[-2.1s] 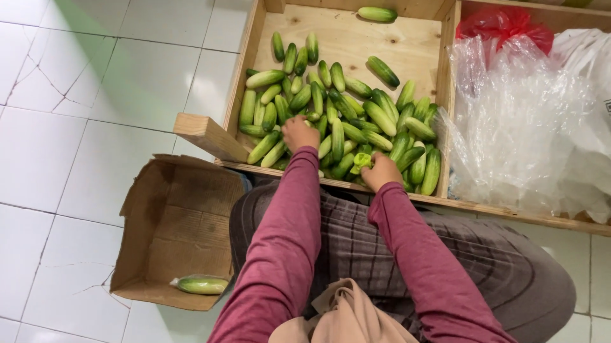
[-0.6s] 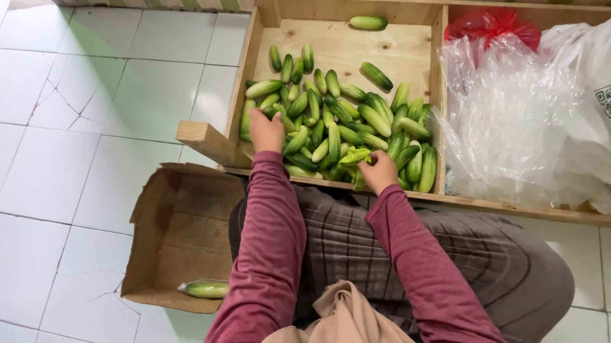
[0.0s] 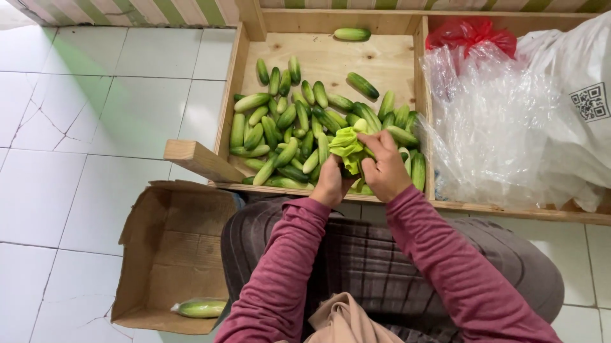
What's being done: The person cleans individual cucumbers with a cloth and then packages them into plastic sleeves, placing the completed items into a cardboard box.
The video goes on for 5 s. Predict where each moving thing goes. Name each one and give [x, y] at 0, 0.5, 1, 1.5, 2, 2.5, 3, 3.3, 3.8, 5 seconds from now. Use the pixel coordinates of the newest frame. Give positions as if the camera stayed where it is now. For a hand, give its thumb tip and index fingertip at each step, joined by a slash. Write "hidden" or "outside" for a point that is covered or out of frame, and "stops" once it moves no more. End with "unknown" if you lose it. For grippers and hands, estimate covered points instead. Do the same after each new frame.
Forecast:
lime green cloth: [347, 148] [346, 153] [337, 159] [343, 160] [356, 151] [374, 145] [351, 151] [360, 148] [373, 142] [360, 152]
pale green cucumber: [353, 136] [350, 137] [341, 142] [348, 144] [357, 158] [362, 171] [351, 153] [353, 164] [359, 169] [352, 162]
left hand: [351, 149]/[358, 140] [325, 137]/[349, 134] [325, 139]/[339, 139] [336, 141]/[345, 148] [348, 147]/[359, 145] [360, 150]/[364, 153] [341, 143]/[349, 146] [347, 142]/[355, 146] [354, 144]/[360, 151] [347, 144]/[354, 146]
right hand: [371, 161]/[358, 138] [352, 160]/[349, 150] [343, 165]/[341, 149] [352, 161]/[348, 149] [369, 151]/[365, 138] [386, 144]/[387, 121] [354, 156]/[355, 144] [360, 154]/[363, 144] [375, 147]/[376, 140] [360, 158]/[362, 150]

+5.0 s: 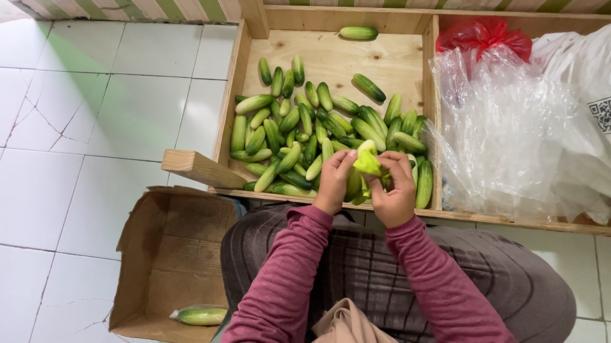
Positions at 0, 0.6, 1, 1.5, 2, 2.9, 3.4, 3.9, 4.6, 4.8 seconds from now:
lime green cloth: [368, 165] [333, 190] [374, 159] [338, 189] [370, 164] [354, 181] [374, 159] [374, 166] [381, 164] [363, 179]
pale green cucumber: [358, 171] [328, 158] [361, 182] [338, 162] [357, 183] [350, 163] [358, 179] [357, 180] [361, 183] [355, 169]
left hand: [353, 152]/[360, 155] [315, 141]/[325, 147] [357, 154]/[363, 158] [332, 143]/[338, 148] [356, 148]/[361, 150] [340, 149]/[348, 155] [356, 153]/[364, 160] [359, 154]/[360, 157] [364, 158]/[365, 162] [346, 153]/[350, 155]
right hand: [367, 171]/[370, 162] [338, 196]/[333, 185] [375, 166]/[378, 158] [342, 194]/[338, 181] [371, 170]/[373, 159] [358, 188]/[350, 173] [375, 166]/[375, 147] [378, 176]/[374, 154] [384, 174]/[382, 156] [366, 182]/[359, 171]

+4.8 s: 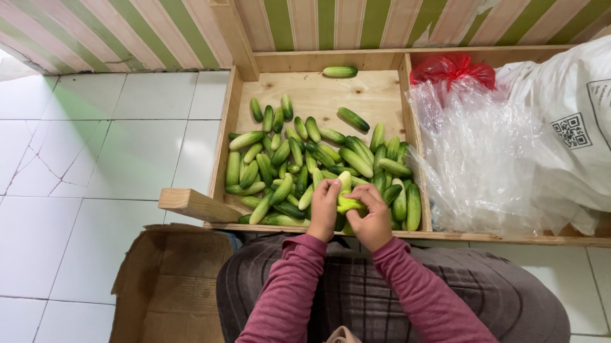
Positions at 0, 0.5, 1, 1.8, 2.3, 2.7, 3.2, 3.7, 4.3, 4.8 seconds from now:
lime green cloth: [349, 204] [365, 186] [332, 217] [341, 211] [337, 216] [350, 202] [338, 216] [364, 193] [335, 221] [368, 190]
pale green cucumber: [344, 195] [349, 207] [322, 190] [336, 189] [328, 191] [342, 198] [331, 192] [347, 211] [324, 191] [350, 211]
left hand: [334, 180]/[338, 183] [351, 184]/[353, 188] [309, 177]/[315, 177] [325, 176]/[330, 179] [317, 178]/[323, 180] [336, 180]/[339, 182] [324, 179]/[328, 179] [351, 186]/[353, 186] [311, 177]/[318, 180] [350, 186]/[356, 190]
right hand: [352, 207]/[345, 196] [370, 198]/[365, 178] [337, 219]/[325, 208] [345, 212]/[335, 201] [342, 217]/[329, 207] [354, 205]/[346, 192] [340, 215]/[330, 207] [368, 195]/[361, 184] [337, 219]/[329, 212] [372, 194]/[367, 184]

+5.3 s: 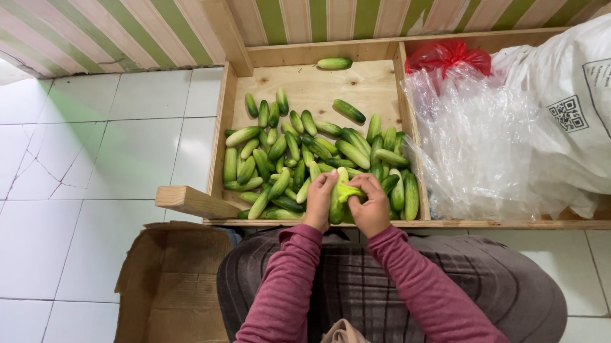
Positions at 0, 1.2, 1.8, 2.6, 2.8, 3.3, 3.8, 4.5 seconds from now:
lime green cloth: [349, 192] hidden [368, 216] stops
pale green cucumber: [339, 195] [369, 169] [373, 187] [371, 170] [371, 166] [390, 154] [394, 174] [364, 195]
clear plastic sleeve: hidden hidden [409, 158] [430, 130] [368, 132] [338, 177] [341, 188] [355, 199]
left hand: [333, 172]/[336, 176] [415, 142]/[411, 127] [411, 158]/[409, 156] [412, 121]/[414, 105] [337, 131]/[339, 125] [323, 178]/[311, 177] [352, 181]/[333, 164] [370, 201]/[364, 184]
right hand: [352, 192]/[345, 185] [388, 165]/[374, 171] [473, 180]/[457, 181] [372, 174]/[373, 171] [365, 181]/[375, 169] [384, 168]/[401, 154] [394, 185]/[424, 168] [352, 206]/[366, 179]

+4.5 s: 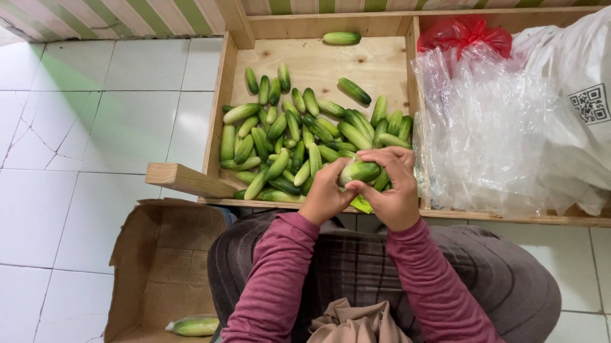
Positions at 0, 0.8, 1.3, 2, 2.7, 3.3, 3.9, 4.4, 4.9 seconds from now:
pale green cucumber: [358, 173] [351, 183] [344, 173] [322, 176] [316, 173] [342, 186] [354, 190] stops
clear plastic sleeve: [348, 177] [367, 176] [346, 142] [311, 137] [299, 134] [363, 155] [381, 171] [383, 170] [380, 166]
left hand: [365, 181]/[360, 163] [373, 193]/[369, 161] [358, 170]/[347, 157] [333, 155]/[323, 154] [311, 147]/[310, 152] [372, 189]/[363, 183] [372, 194]/[366, 189] [370, 195]/[363, 191] [370, 191]/[363, 185]
right hand: [344, 184]/[360, 157] [385, 163]/[390, 163] [412, 146]/[417, 136] [339, 188]/[349, 181] [354, 173]/[359, 171] [373, 163]/[371, 149] [436, 144]/[431, 146] [450, 143]/[437, 141] [429, 144]/[425, 144]

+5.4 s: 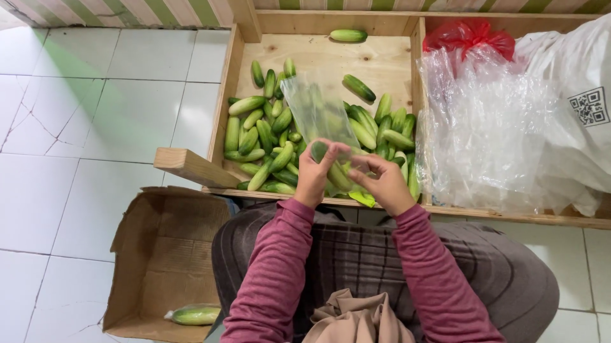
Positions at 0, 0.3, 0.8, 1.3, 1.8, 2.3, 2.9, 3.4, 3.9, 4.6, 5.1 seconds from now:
pale green cucumber: [330, 167] [331, 167] [330, 165] [333, 168] [334, 164] [338, 163] [324, 179] [336, 191] [343, 196] hidden hidden
clear plastic sleeve: [321, 129] [323, 130] [319, 127] [319, 127] [318, 125] [323, 122] [302, 142] [353, 159] [370, 172] stops
left hand: [338, 143]/[336, 146] [337, 142]/[336, 143] [333, 144]/[332, 137] [333, 142]/[333, 139] [327, 148]/[330, 132] [337, 144]/[331, 133] [316, 139]/[326, 138] [366, 179]/[359, 172] [380, 198]/[368, 194] [381, 186]/[362, 207] [373, 189]/[365, 181]
right hand: [347, 172]/[350, 156] [342, 184]/[345, 169] [351, 165]/[350, 152] [340, 172]/[338, 158] [329, 181]/[340, 158] [332, 181]/[345, 153] [330, 193]/[326, 178] [389, 159]/[393, 143] [399, 169]/[406, 165] [373, 187]/[383, 145] [404, 157]/[404, 160]

